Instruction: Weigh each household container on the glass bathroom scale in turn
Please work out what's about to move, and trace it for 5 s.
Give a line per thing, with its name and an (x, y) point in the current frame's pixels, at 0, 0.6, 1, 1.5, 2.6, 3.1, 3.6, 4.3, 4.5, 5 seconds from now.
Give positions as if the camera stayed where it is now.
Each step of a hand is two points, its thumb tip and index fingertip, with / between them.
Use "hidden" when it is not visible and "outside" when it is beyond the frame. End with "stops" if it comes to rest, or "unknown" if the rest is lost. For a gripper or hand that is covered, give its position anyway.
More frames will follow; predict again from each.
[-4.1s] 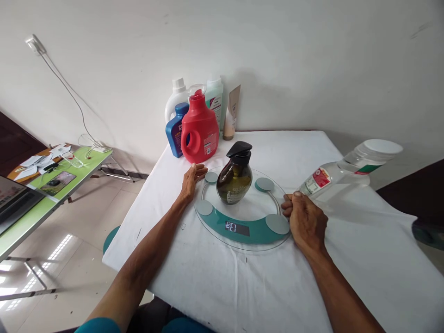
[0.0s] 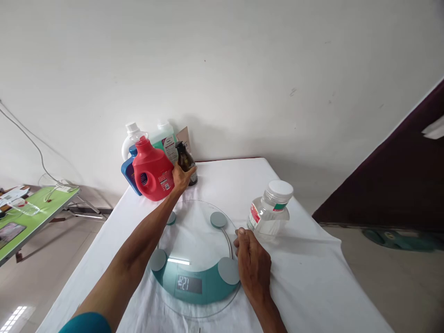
clear bottle with white cap: (269, 212) (269, 212) (268, 206) (212, 176) (195, 221) stops
left hand: (195, 169)/(186, 163) (205, 175)/(188, 157) (288, 242)/(264, 200) (232, 199)/(217, 182) (151, 216)/(159, 213) (153, 217)/(162, 211) stops
right hand: (243, 229)/(237, 243) (242, 230)/(236, 242) (242, 228)/(230, 232) (241, 227)/(235, 239) (234, 230)/(232, 238) stops

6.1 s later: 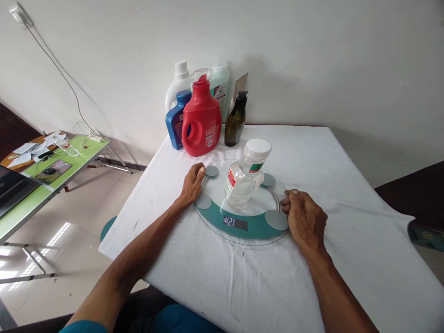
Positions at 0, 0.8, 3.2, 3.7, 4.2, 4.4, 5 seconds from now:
clear bottle with white cap: (245, 176) (245, 176) (252, 110) (263, 91) stops
red detergent jug: (201, 120) (201, 120) (201, 120) (201, 120) (202, 122) (197, 122) (221, 142)
left hand: (203, 166)/(206, 166) (202, 166)/(204, 164) (272, 98)/(244, 90) (199, 98)/(181, 94) (203, 119)/(193, 128) (199, 120)/(187, 131) (221, 136)/(197, 150)
right hand: (292, 189)/(283, 198) (291, 189)/(284, 198) (309, 188)/(288, 202) (300, 186)/(285, 201) (299, 183)/(283, 196) stops

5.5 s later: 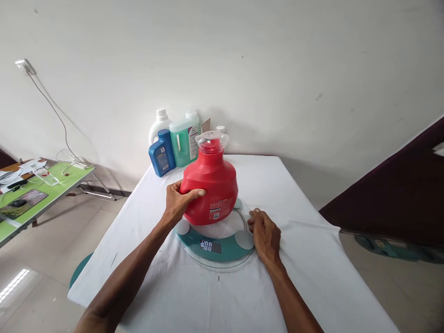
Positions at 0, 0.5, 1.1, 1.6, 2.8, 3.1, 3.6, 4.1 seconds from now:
left hand: (208, 189)/(194, 194) (162, 176)/(174, 191) (176, 187)/(173, 201) (177, 190)/(173, 202) (178, 190)/(174, 202) (177, 191)/(174, 202) (175, 189)/(173, 202) (179, 183)/(183, 199)

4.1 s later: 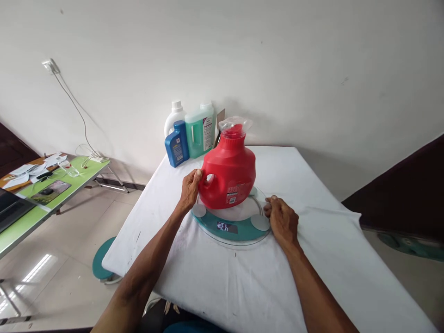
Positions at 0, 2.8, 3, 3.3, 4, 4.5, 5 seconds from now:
red detergent jug: (228, 170) (274, 126) stops
blue oil bottle: (177, 145) (180, 147) (179, 147) (173, 149) (224, 176) (232, 178) (236, 178)
left hand: (201, 166)/(202, 183) (181, 148)/(171, 149) (182, 147)/(174, 147) (176, 146)/(167, 148) (229, 178)/(216, 170) (228, 182)/(220, 170) (187, 174)/(196, 175)

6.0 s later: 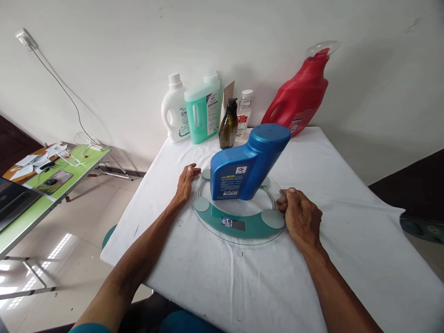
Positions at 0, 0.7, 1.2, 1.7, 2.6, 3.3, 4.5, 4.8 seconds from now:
left hand: (189, 165)/(198, 165) (190, 165)/(199, 166) (190, 165)/(200, 168) (191, 166)/(200, 169) (191, 166)/(201, 171) (191, 166)/(202, 170) (242, 178)/(225, 160) (245, 178)/(226, 168)
right hand: (291, 185)/(277, 195) (290, 185)/(278, 195) (291, 184)/(278, 195) (291, 184)/(278, 196) (292, 183)/(278, 196) (292, 184)/(278, 196) (294, 185)/(280, 199) (298, 185)/(284, 201)

